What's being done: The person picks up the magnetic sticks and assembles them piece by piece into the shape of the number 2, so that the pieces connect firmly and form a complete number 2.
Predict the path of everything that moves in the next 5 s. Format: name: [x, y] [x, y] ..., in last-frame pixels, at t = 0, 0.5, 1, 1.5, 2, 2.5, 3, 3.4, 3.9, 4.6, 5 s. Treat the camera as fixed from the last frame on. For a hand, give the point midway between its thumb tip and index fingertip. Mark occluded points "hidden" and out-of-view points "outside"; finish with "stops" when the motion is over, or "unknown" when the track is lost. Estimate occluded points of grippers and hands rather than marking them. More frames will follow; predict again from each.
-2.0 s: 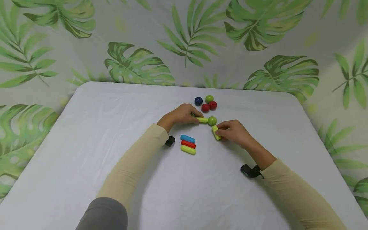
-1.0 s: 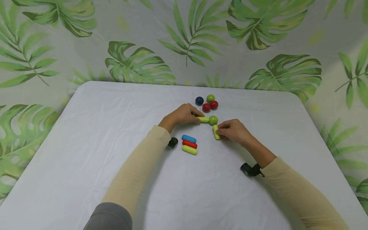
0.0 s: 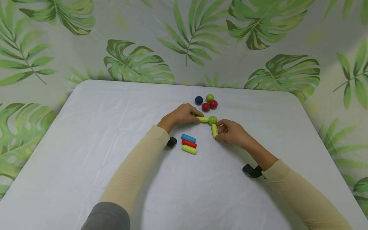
green magnetic ball: [210, 98] [210, 98] [210, 98] [210, 98] [210, 98] [210, 98] [210, 98] [209, 98] [211, 99] [217, 95] [228, 99]
left hand: [204, 119] [204, 119] [204, 119] [203, 119] [203, 119] [204, 119] [203, 120] [209, 121] [212, 129] stops
right hand: [218, 132] [215, 133] [214, 133] [214, 132] [222, 120] [225, 96] [214, 94] [211, 95] [213, 98] [217, 93] [228, 98]

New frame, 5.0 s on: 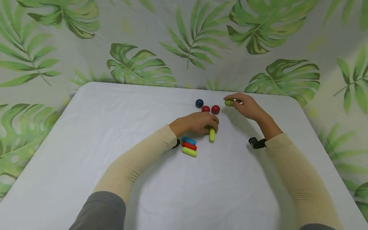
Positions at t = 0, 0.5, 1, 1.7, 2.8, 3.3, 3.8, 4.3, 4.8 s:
green magnetic ball: [229, 102] [231, 115] [233, 129] [228, 144] [217, 145] [215, 145] stops
left hand: [215, 133] [216, 131] [216, 131] [215, 131] [215, 131] [216, 132] [216, 132] [216, 131] [197, 122]
right hand: [229, 101] [232, 115] [233, 130] [229, 143] [219, 145] [218, 144] [217, 145] stops

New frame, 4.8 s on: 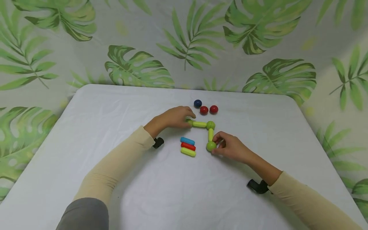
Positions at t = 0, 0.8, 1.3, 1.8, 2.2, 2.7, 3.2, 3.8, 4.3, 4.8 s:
yellow-green magnetic stick: [188, 152] [188, 152] [188, 152] [188, 152] [188, 152] [188, 152] [188, 152] [188, 152] [176, 145] [161, 135]
blue magnetic stick: [187, 141] [187, 141] [187, 141] [187, 141] [187, 141] [187, 141] [187, 141] [189, 141] [177, 135] [161, 126]
red magnetic stick: [188, 146] [188, 146] [188, 146] [188, 146] [188, 146] [188, 146] [188, 146] [190, 148] [177, 141] [163, 131]
left hand: [195, 122] [193, 121] [193, 121] [193, 121] [192, 121] [191, 121] [190, 135] [192, 151] [178, 143] [164, 134]

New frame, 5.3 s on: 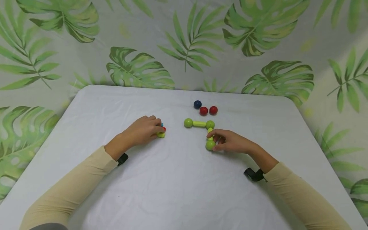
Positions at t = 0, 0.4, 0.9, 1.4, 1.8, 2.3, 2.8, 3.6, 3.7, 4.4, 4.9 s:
yellow-green magnetic stick: [160, 135] [161, 137] [172, 138] [183, 136] [187, 139] [193, 143] [196, 143] stops
left hand: [163, 134] [165, 135] [177, 139] [188, 137] [192, 140] [197, 144] [201, 143] [202, 144] [202, 144] [201, 142] [198, 113]

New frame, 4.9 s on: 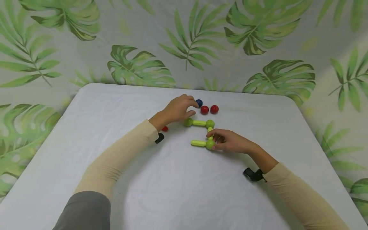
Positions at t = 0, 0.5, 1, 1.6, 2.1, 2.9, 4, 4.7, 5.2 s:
red magnetic ball: [205, 110] [205, 110] [204, 111] [204, 112] [204, 113] [201, 118] [177, 135] [178, 137] [179, 138]
left hand: [199, 112] [206, 110] [207, 111] [208, 112] [208, 111] [205, 119] [181, 134] [181, 137] [183, 138]
right hand: [212, 142] [211, 142] [212, 142] [211, 143] [211, 143] [210, 142] [208, 143] [205, 143] [202, 143]

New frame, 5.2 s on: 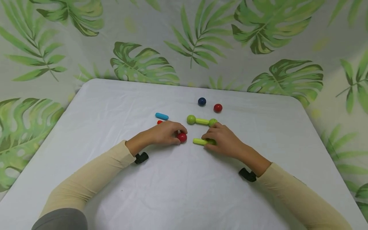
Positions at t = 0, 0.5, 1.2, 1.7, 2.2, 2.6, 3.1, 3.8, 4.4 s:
left hand: [186, 138] [188, 139] [187, 138] [189, 140] [190, 141] [191, 140] [190, 136] [157, 110] [163, 118]

